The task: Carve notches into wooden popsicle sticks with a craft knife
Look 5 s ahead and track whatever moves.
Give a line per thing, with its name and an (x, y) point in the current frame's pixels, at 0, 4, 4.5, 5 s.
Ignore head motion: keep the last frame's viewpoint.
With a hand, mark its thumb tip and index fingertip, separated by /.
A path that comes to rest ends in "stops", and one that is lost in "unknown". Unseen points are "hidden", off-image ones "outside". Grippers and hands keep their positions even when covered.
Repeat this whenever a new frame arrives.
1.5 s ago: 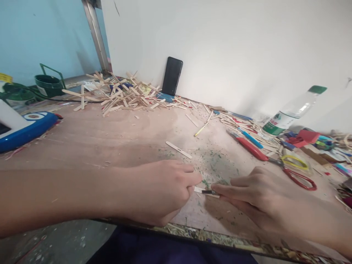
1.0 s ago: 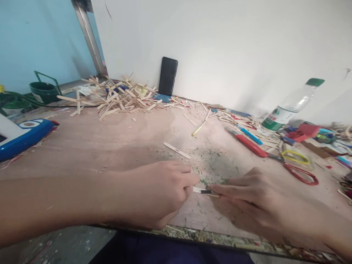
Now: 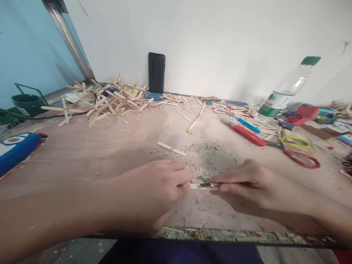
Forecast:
left hand: (175, 197)/(176, 201) (173, 183)/(176, 191) (171, 203)/(175, 197) (172, 201)/(174, 197)
right hand: (216, 188)/(202, 186) (220, 181)/(207, 186) unknown

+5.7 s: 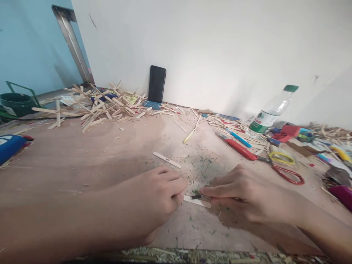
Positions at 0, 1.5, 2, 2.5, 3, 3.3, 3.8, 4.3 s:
wooden popsicle stick: (196, 201) (196, 200) (189, 205) (196, 195) stops
craft knife with dark blade: (205, 197) (210, 198) (204, 187) (210, 197) (207, 194) (205, 194) stops
left hand: (162, 211)/(170, 210) (167, 200)/(172, 205) (177, 206)/(178, 215) (174, 192)/(180, 197) (174, 194)/(179, 200) (170, 202)/(176, 200) (171, 200)/(174, 201) (172, 199)/(173, 204)
right hand: (213, 202)/(201, 204) (215, 202)/(200, 204) (211, 191)/(196, 192) (215, 200)/(203, 204) (213, 197)/(200, 202) (214, 195)/(195, 197) (223, 196)/(196, 196) (223, 191)/(198, 192)

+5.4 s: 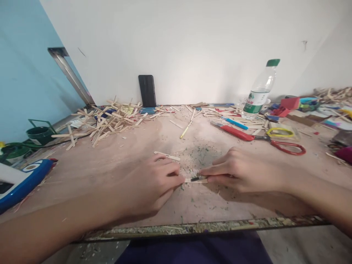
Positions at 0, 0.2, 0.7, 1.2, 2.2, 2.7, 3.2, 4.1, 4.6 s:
wooden popsicle stick: (193, 180) (194, 180) (193, 181) (192, 174) (189, 173) stops
craft knife with dark blade: (203, 177) (204, 176) (203, 178) (204, 174) hidden hidden (199, 170) (202, 167) (200, 170)
left hand: (176, 182)/(182, 186) (177, 177)/(181, 183) stops
right hand: (209, 178)/(197, 181) (212, 175)/(197, 178) (213, 173)/(198, 179) (215, 172)/(200, 176) unknown

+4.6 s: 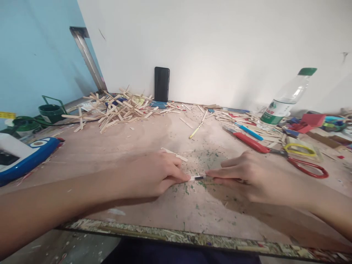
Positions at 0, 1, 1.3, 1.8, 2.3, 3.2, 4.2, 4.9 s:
wooden popsicle stick: (196, 177) (194, 178) (195, 178) (197, 179) (197, 190) (199, 186) (187, 190) (192, 189)
craft knife with dark blade: (208, 177) (207, 177) (207, 176) (209, 174) (210, 178) (210, 181) (207, 183) (206, 183)
left hand: (183, 179)/(189, 188) (182, 177)/(188, 189) (182, 177)/(187, 190) (185, 177)/(186, 189) (184, 180)/(182, 185) (186, 179)/(188, 187) (191, 208)/(192, 181) (182, 180)/(182, 188)
right hand: (220, 175)/(205, 180) (212, 178)/(200, 179) (211, 178)/(199, 181) (212, 178)/(200, 177) (215, 179)/(203, 180) (216, 181)/(204, 183) (213, 185)/(199, 186) (213, 186)/(200, 186)

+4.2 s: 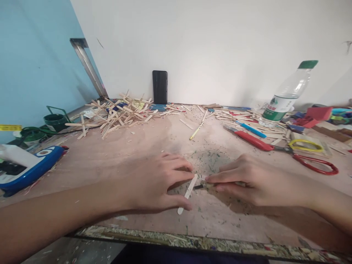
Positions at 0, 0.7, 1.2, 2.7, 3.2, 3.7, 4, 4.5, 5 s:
left hand: (193, 211)/(194, 183) (183, 183)/(184, 191) (183, 181)/(180, 193) (182, 180)/(177, 194) (182, 181)/(177, 194) (184, 181)/(182, 194) (192, 205)/(193, 183) (194, 216)/(194, 176) (193, 217)/(194, 176)

